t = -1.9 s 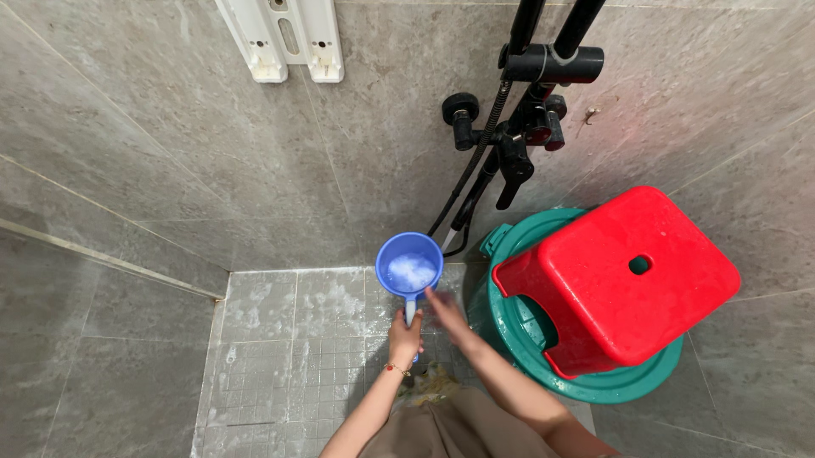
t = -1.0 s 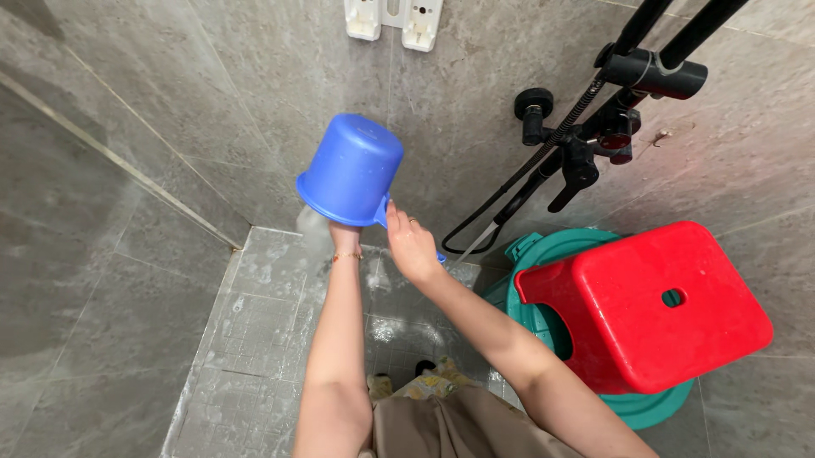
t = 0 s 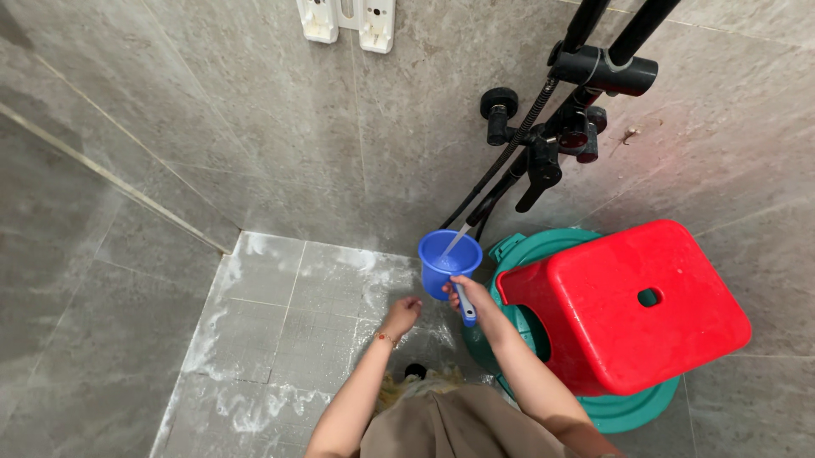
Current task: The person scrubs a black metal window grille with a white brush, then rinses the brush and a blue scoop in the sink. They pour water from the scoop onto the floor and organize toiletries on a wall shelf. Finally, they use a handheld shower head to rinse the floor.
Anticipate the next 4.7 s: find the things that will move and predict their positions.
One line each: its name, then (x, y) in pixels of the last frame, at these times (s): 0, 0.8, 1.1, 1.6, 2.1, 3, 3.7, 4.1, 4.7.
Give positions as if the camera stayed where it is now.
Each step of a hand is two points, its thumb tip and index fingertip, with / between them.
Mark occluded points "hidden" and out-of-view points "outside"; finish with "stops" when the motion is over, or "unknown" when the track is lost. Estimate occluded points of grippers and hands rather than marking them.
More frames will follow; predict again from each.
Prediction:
blue plastic water scoop: (450, 265) (448, 278) (436, 324) (352, 198) (415, 322) (402, 308) (413, 305) (405, 295) (364, 286)
left hand: (422, 301)/(423, 300) (395, 369)/(394, 360) (362, 403)/(362, 393) (337, 394)/(338, 386) (349, 402)/(349, 392) (347, 407)/(347, 399) (351, 413)/(352, 403) (375, 403)/(380, 392) (397, 322)/(390, 319)
right hand: (450, 275)/(446, 286) (448, 273)/(440, 280) (438, 296)/(428, 302) (364, 159)/(367, 162) (417, 278)/(416, 280) (397, 306)/(397, 309) (418, 298)/(417, 297) (430, 324)/(426, 299) (518, 251)/(525, 247)

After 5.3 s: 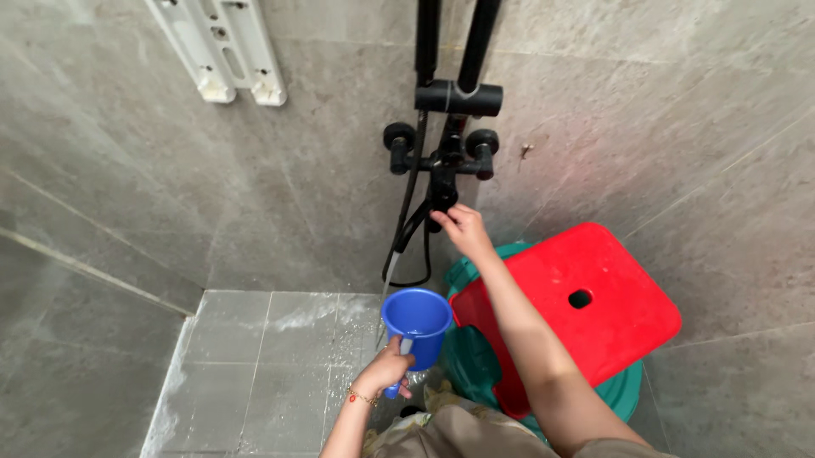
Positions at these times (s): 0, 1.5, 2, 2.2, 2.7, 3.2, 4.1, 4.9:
blue plastic water scoop: (415, 328) (499, 220) (482, 255) hidden hidden hidden hidden hidden
left hand: (414, 359)/(405, 329) (493, 218)/(490, 210) (269, 359)/(270, 347) outside outside unknown
right hand: (436, 219)/(441, 217) (498, 217)/(512, 211) (276, 325)/(270, 320) outside outside outside unknown

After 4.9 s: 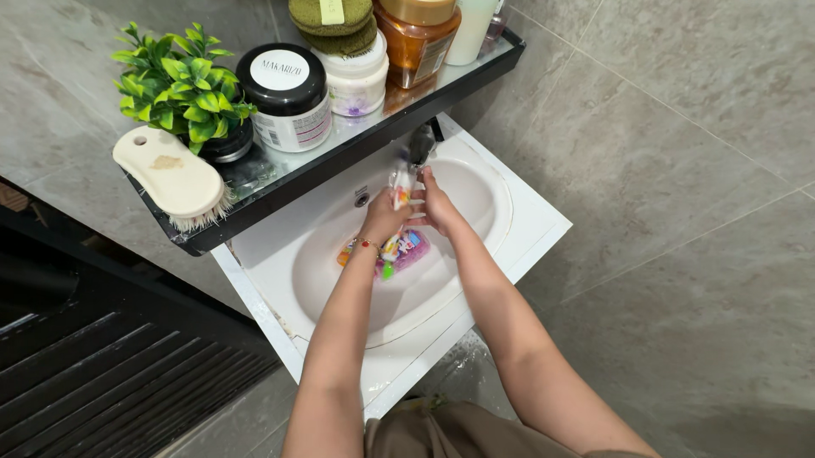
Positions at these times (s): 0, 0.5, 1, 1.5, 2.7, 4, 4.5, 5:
pink bottle with pink cap: (407, 252) (407, 252) (407, 252) (402, 273) (489, 156) (578, 226) outside outside
orange bottle with orange cap: (349, 253) (349, 253) (373, 247) (396, 241) (417, 240) (536, 266) outside outside
green toothbrush: (388, 267) (438, 239) (425, 239) hidden (418, 232) (482, 260) (681, 402) outside
toothbrush with clear head cap: (400, 197) (399, 222) (402, 228) (374, 248) (418, 211) (544, 204) outside outside
small toothpaste tube with white cap: (401, 196) (401, 206) (417, 228) (397, 234) (416, 218) (502, 236) (789, 420) outside
left hand: (410, 204)/(404, 196) (402, 182)/(400, 179) (427, 238)/(430, 232) (383, 245)/(382, 240) (431, 242)/(414, 224) (536, 264)/(539, 247) outside outside
right hand: (428, 172)/(416, 180) (412, 210)/(423, 229) (433, 230)/(428, 210) (428, 286)/(407, 230) (475, 155)/(504, 155) (583, 227)/(602, 211) outside outside

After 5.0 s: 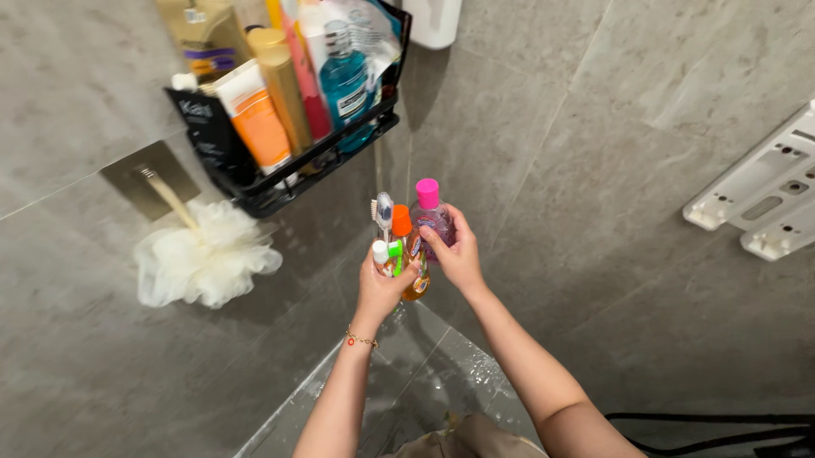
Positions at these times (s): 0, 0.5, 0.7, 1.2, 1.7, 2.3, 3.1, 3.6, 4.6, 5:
pink bottle with pink cap: (432, 221) (397, 176) (357, 135) (363, 67) (346, 89) (358, 83) (328, 109) (344, 91) stops
orange bottle with orange cap: (410, 256) (346, 212) (270, 178) (193, 109) (212, 104) (228, 104) (235, 102) (265, 123) stops
green toothbrush: (396, 258) (334, 227) (256, 208) (165, 136) (197, 135) (211, 129) (267, 168) (299, 189) outside outside
toothbrush with clear head cap: (385, 219) (311, 201) (222, 179) (144, 96) (179, 114) (197, 113) (248, 109) (253, 140) outside outside
small toothpaste tube with white cap: (382, 258) (317, 240) (240, 222) (159, 153) (188, 154) (204, 150) (245, 156) (282, 194) outside outside
left hand: (418, 262)/(404, 241) (358, 234)/(336, 206) (291, 210)/(258, 180) (226, 147)/(192, 119) (236, 145)/(204, 123) (251, 150)/(215, 117) (274, 164)/(239, 154) (324, 192)/(314, 188) outside outside
right hand: (424, 229)/(436, 203) (401, 186)/(403, 153) (369, 154)/(374, 105) (376, 83)/(387, 38) (351, 122)/(357, 65) (345, 116)/(379, 102) (325, 144)/(354, 94) (336, 240)/(334, 171) outside outside

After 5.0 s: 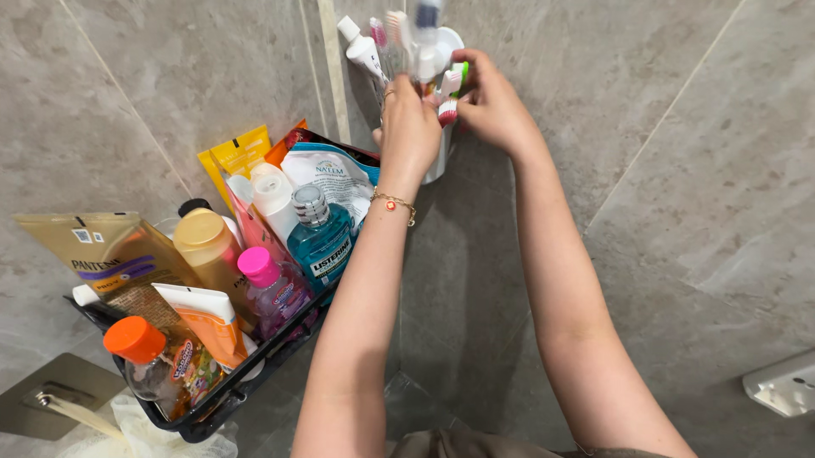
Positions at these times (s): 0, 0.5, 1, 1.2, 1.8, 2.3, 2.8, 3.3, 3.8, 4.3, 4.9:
green toothbrush: (457, 79) (476, 63) (476, 63) (476, 63) hidden hidden hidden hidden hidden hidden hidden
toothbrush with clear head cap: (425, 32) (408, 22) (406, 47) (412, 65) hidden hidden hidden hidden hidden hidden hidden
small toothpaste tube with white cap: (427, 73) (445, 74) (445, 74) (445, 74) hidden hidden hidden hidden hidden hidden hidden
left hand: (428, 93)/(409, 77) (416, 55)/(398, 29) (419, 94)/(414, 80) (440, 134)/(429, 118) outside outside unknown
right hand: (456, 102)/(454, 57) (466, 82)/(500, 35) (465, 107)/(494, 66) (480, 150)/(509, 122) (319, 436)/(321, 416) outside unknown

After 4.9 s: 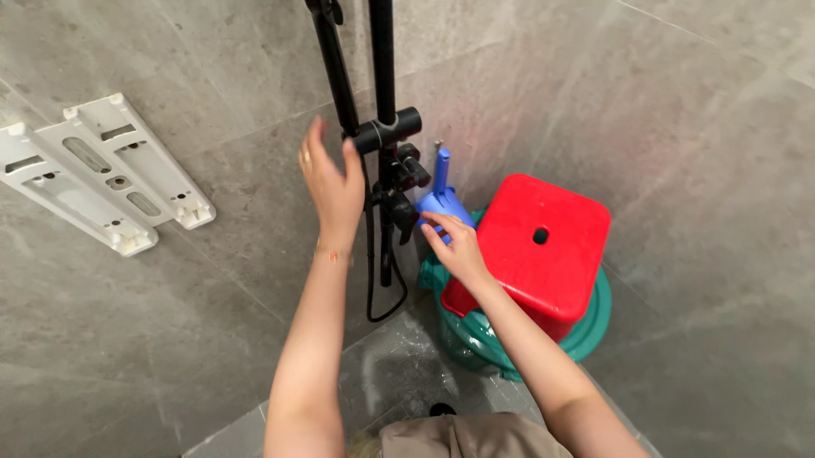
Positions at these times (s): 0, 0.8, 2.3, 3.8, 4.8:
black handheld shower head: (331, 51) (103, 232) (277, 349) (411, 259) (332, 261)
left hand: (348, 143)/(322, 122) (276, 261)/(264, 260) (314, 419)/(314, 404) outside outside
right hand: (424, 229)/(424, 214) (383, 204)/(396, 188) (419, 216)/(403, 233) (423, 354)/(429, 340) (351, 406)/(361, 389)

